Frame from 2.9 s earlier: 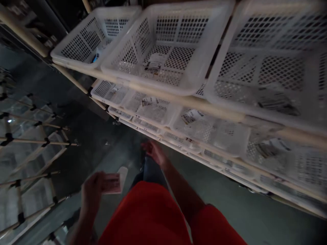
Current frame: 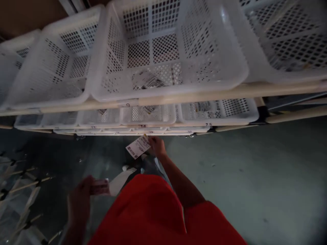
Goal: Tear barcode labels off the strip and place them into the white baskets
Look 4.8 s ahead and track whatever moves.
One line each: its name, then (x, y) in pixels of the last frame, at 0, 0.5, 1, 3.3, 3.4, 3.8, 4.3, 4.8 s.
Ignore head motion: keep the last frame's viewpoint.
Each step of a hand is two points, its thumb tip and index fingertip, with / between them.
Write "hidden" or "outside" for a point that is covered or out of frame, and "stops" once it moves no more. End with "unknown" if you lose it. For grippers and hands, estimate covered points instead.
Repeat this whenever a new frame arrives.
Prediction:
strip of barcode labels: hidden hidden (114, 177) (36, 177) (39, 173) (49, 171) (56, 176) (56, 166)
right hand: (149, 137)/(149, 141) (165, 128)/(161, 131) (115, 155)/(116, 158) (36, 172)/(38, 172) (38, 167)/(40, 168) (49, 157)/(52, 158) (82, 139)/(84, 141) (56, 157)/(58, 159)

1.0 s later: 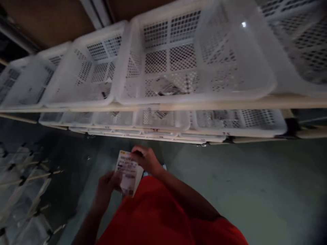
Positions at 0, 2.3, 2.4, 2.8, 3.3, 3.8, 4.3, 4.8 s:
strip of barcode labels: (128, 176) (52, 168) (55, 165) (63, 164) (69, 170) (70, 160) (76, 166) (97, 163)
left hand: (119, 171)/(121, 181) (50, 167)/(56, 171) (51, 167)/(57, 171) (59, 167)/(63, 174) (65, 167)/(68, 172) (67, 160)/(68, 165) (77, 163)/(76, 168) (92, 159)/(97, 163)
right hand: (130, 155)/(130, 158) (52, 164)/(54, 164) (54, 159)/(56, 160) (65, 152)/(67, 153) (93, 138)/(94, 140) (70, 152)/(71, 154) (81, 148)/(82, 150) (103, 147)/(105, 149)

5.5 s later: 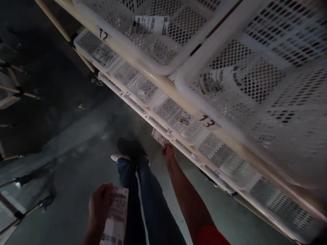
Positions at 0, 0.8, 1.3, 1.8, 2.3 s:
strip of barcode labels: (115, 216) (141, 206) (136, 203) (115, 237) (118, 236)
left hand: (113, 183)/(112, 195) (125, 195)/(125, 199) (112, 196)/(121, 193) (114, 201)/(108, 217) (116, 202)/(112, 216)
right hand: (163, 137)/(160, 141) (143, 175)/(143, 178) (142, 174)/(141, 177) (158, 161)/(156, 164) (180, 155)/(176, 157)

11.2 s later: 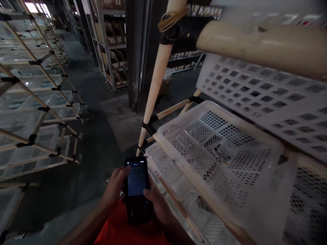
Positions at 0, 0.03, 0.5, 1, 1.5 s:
black handheld scanner: (137, 189) (137, 188) (135, 188) (146, 191) (176, 190)
right hand: (143, 189)/(137, 170) (142, 189)/(137, 170) (140, 189)/(137, 170) (158, 203)/(139, 179) (191, 226)/(168, 172)

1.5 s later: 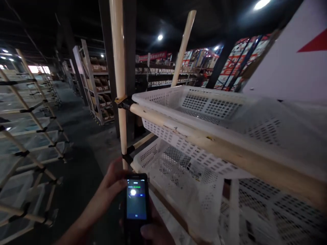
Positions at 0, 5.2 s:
black handheld scanner: (137, 206) (98, 210)
left hand: (127, 176)/(122, 158) (91, 182)/(97, 184)
right hand: (143, 233)/(133, 193) (103, 227)/(97, 200)

